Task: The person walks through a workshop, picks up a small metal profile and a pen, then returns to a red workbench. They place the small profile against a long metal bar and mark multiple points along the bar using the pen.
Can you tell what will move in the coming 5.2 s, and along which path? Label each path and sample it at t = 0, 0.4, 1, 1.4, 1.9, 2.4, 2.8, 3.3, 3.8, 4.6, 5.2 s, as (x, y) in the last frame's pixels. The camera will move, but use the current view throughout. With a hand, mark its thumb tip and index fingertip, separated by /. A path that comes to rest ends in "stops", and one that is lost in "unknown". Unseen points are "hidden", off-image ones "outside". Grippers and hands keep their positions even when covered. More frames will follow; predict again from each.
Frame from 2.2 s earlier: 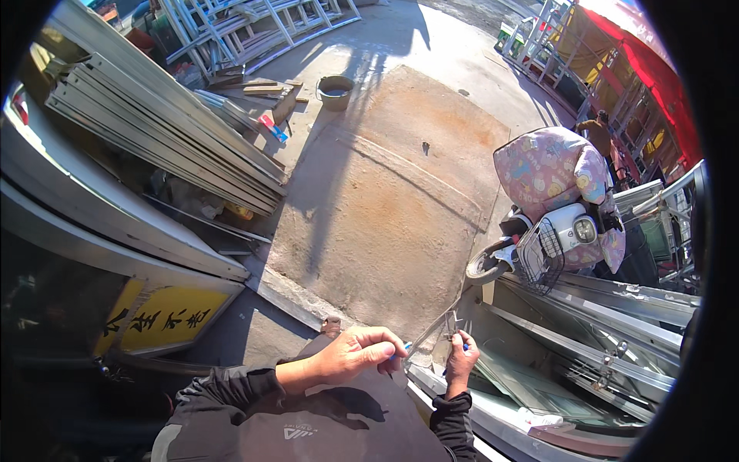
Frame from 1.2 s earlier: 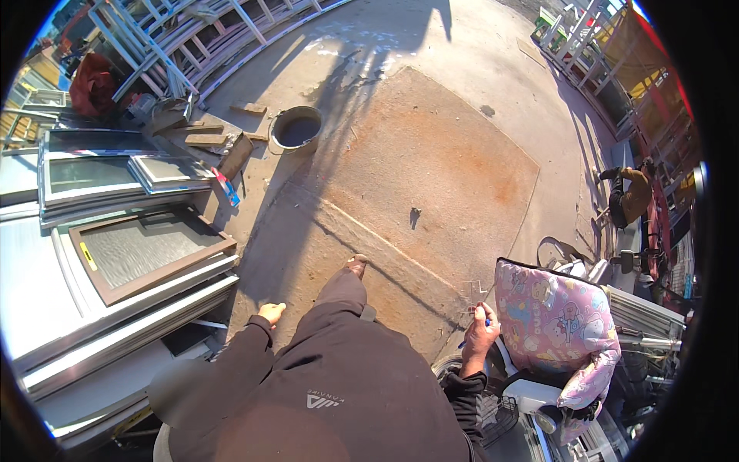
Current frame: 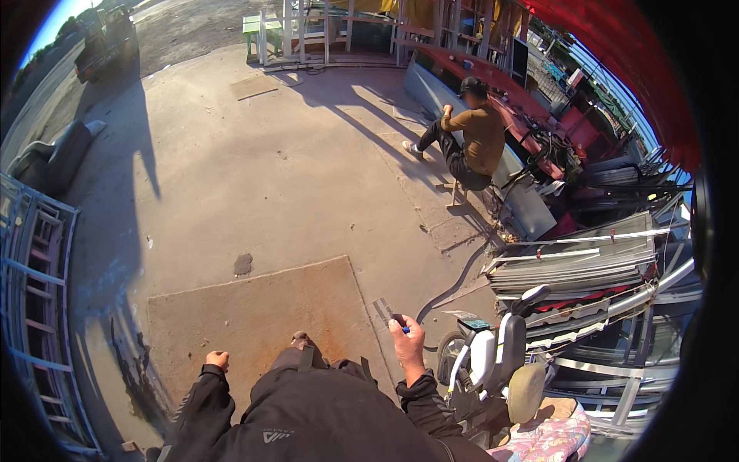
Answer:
small aluminium profile offcut: (385, 310) (390, 179) (384, 90) (385, 67) (378, 44) (382, 28) (393, 24) (411, 27) (434, 32) (460, 43) (468, 50)
blue pen: (405, 328) (407, 195) (396, 98) (395, 73) (386, 48) (379, 33) (386, 28) (401, 29) (425, 32) (456, 45) (465, 51)
left hand: (228, 355)/(230, 355) (300, 189)/(299, 190) (283, 164)/(283, 168) (341, 73)/(340, 76) (312, 86)/(312, 89) (371, 24)/(372, 26) (386, 21)/(391, 21) (398, 21)/(403, 22) (419, 27)/(422, 30) (450, 40)/(449, 42) (462, 48)/(462, 50)
right hand: (393, 321)/(392, 320) (396, 187)/(396, 192) (389, 95)/(390, 99) (388, 70)/(389, 73) (380, 47)/(382, 49) (386, 29)/(384, 31) (396, 26)/(394, 27) (411, 29)/(410, 31) (433, 34)/(432, 34) (458, 45)/(458, 47) (467, 51)/(466, 53)

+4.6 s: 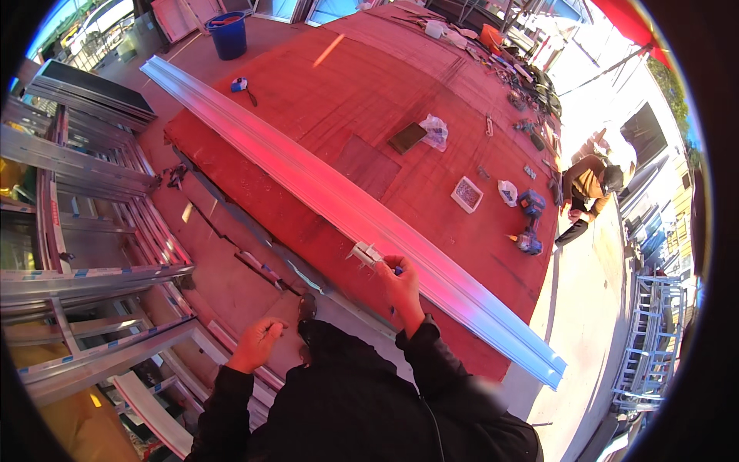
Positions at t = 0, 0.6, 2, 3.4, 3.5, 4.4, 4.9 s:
small aluminium profile offcut: (365, 254) (354, 201) (365, 181) stops
blue pen: (397, 270) (383, 219) (420, 159) (415, 193) (415, 194) hidden hidden
long aluminium bar: (342, 217) (342, 217) (342, 217) (342, 217) (342, 217) (356, 265) (358, 257)
left hand: (280, 327)/(285, 327) (283, 245)/(283, 242) (272, 212)/(298, 191) (275, 211)/(301, 189) (275, 211)/(302, 189) (282, 199)/(304, 179) (280, 198)/(288, 187)
right hand: (379, 262)/(382, 259) (369, 209)/(373, 214) (416, 158)/(421, 152) (412, 175)/(415, 184) (408, 186)/(411, 198) (367, 255)/(356, 261) (366, 253)/(354, 258)

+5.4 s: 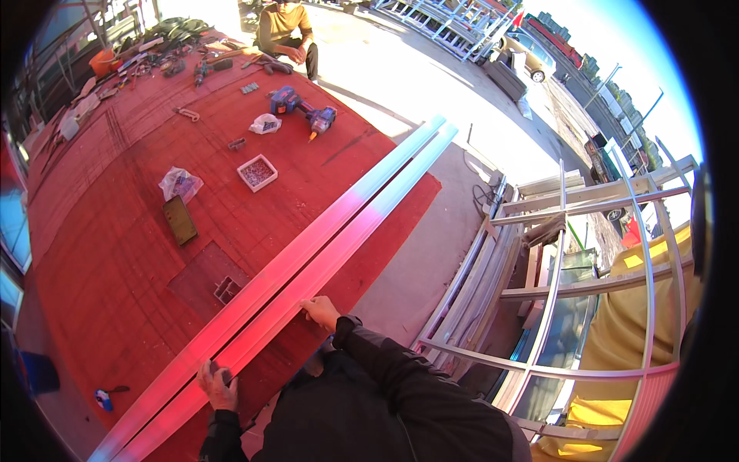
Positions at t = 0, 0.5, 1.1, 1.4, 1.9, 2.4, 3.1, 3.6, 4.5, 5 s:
blue pen: hidden hidden hidden hidden (335, 303) (422, 264) (491, 195) (479, 134) (456, 123) (456, 123)
long aluminium bar: (284, 307) (282, 307) (281, 306) (280, 305) (349, 238) stops
left hand: (235, 382)/(225, 373) (224, 389)/(214, 382) (224, 391)/(214, 383) (224, 391)/(214, 383) (259, 365)/(247, 356) (416, 281)/(412, 280) (477, 200)/(474, 190) (426, 174)/(412, 151) (419, 177)/(408, 153) (417, 176)/(407, 154)
right hand: (302, 300)/(303, 311) (300, 299)/(304, 313) (299, 299)/(304, 313) (298, 300)/(303, 313) (338, 264)/(334, 273) (430, 228)/(425, 235) (484, 191)/(482, 196) (471, 131)/(468, 131) (450, 123)/(446, 125) (449, 125)/(446, 126)

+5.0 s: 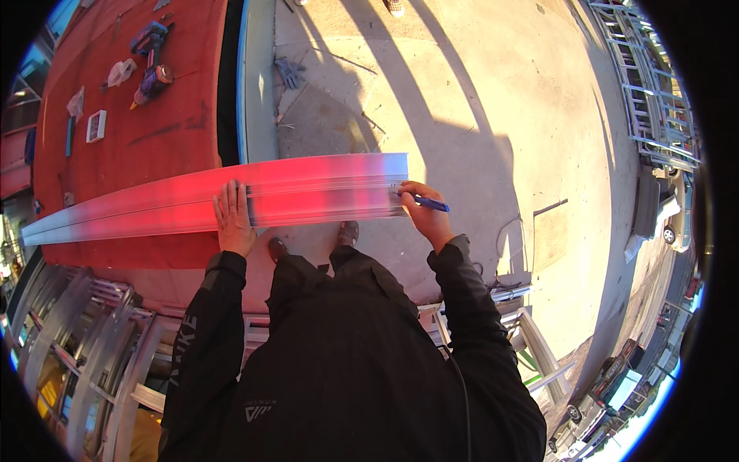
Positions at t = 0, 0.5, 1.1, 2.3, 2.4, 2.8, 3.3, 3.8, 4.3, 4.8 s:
small aluminium profile offcut: (68, 199) (68, 199) (68, 199) (68, 199) (68, 199) (75, 192) (54, 239) (43, 246) (36, 245) (36, 250)
blue pen: (426, 202) (440, 203) (445, 195) (85, 203) (82, 196) (85, 181) (58, 227) (49, 239) (43, 251) (42, 256)
left hand: (254, 219)/(241, 184) (250, 216)/(241, 184) (254, 211)/(251, 181) (168, 336)/(164, 334) (165, 339)/(166, 338) (156, 342)/(159, 343) (87, 299)/(89, 296) (49, 249)/(47, 244) (45, 207)/(40, 195) (41, 208)/(35, 197)
right hand: (405, 194)/(402, 188) (425, 185)/(423, 176) (427, 179)/(427, 169) (82, 205)/(80, 200) (80, 200)/(79, 192) (84, 184)/(81, 175) (57, 227)/(56, 221) (49, 237)/(47, 232) (43, 244)/(41, 240) (43, 248)/(41, 245)

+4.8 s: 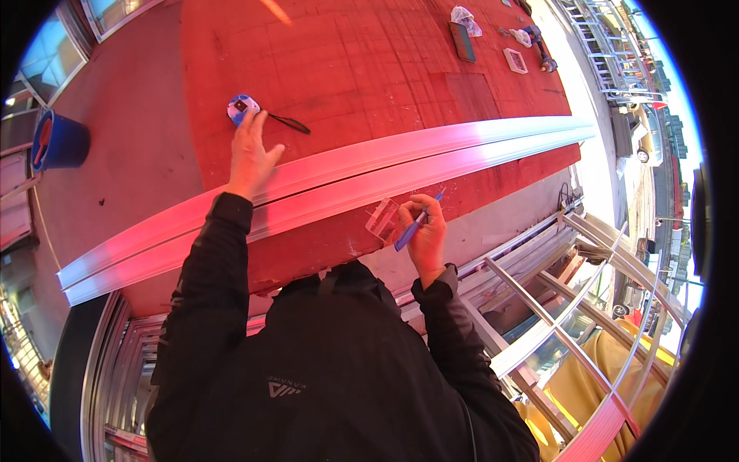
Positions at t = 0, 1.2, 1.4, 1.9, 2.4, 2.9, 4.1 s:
small aluminium profile offcut: (383, 219) (352, 224) (346, 220) (343, 234) (385, 231) (342, 216) (206, 210)
blue pen: (415, 226) (392, 226) (392, 227) (375, 240) (412, 241) (374, 222) (232, 207)
long aluminium bar: (369, 154) (369, 154) (369, 154) (369, 154) (369, 154) (369, 154) (162, 196)
long aluminium bar: (375, 185) (375, 185) (375, 185) (375, 185) (324, 213) (289, 224) (182, 234)
left hand: (278, 145)/(262, 113) (358, 249)/(350, 202) (347, 219)/(350, 219) (330, 214)/(341, 234) (276, 237)/(273, 224) (277, 244)/(273, 231) (224, 224)/(210, 192)
right hand: (401, 210)/(411, 198) (364, 235)/(374, 193) (362, 233)/(378, 190) (356, 250)/(358, 206) (388, 255)/(404, 215) (352, 237)/(363, 197) (229, 218)/(219, 187)

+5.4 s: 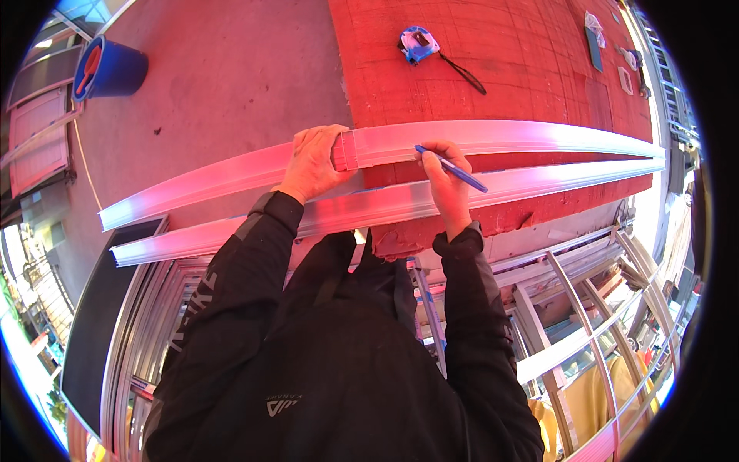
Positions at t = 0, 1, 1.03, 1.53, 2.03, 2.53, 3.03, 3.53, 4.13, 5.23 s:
blue pen: (454, 169) (413, 135) (413, 135) (414, 134) (412, 136) (413, 135) (414, 136) (443, 159) (419, 164) (405, 164)
long aluminium bar: (410, 140) (414, 134) (415, 135) (413, 132) (422, 126) (417, 124) (415, 124) (397, 117) (400, 115) (380, 116)
right hand: (426, 153)/(424, 144) (387, 131)/(384, 129) (387, 131)/(384, 129) (387, 131)/(384, 129) (384, 132)/(382, 132) (387, 132)/(383, 131) (388, 134)/(384, 132) (411, 154)/(413, 149) (396, 162)/(395, 158) (386, 166)/(384, 159)

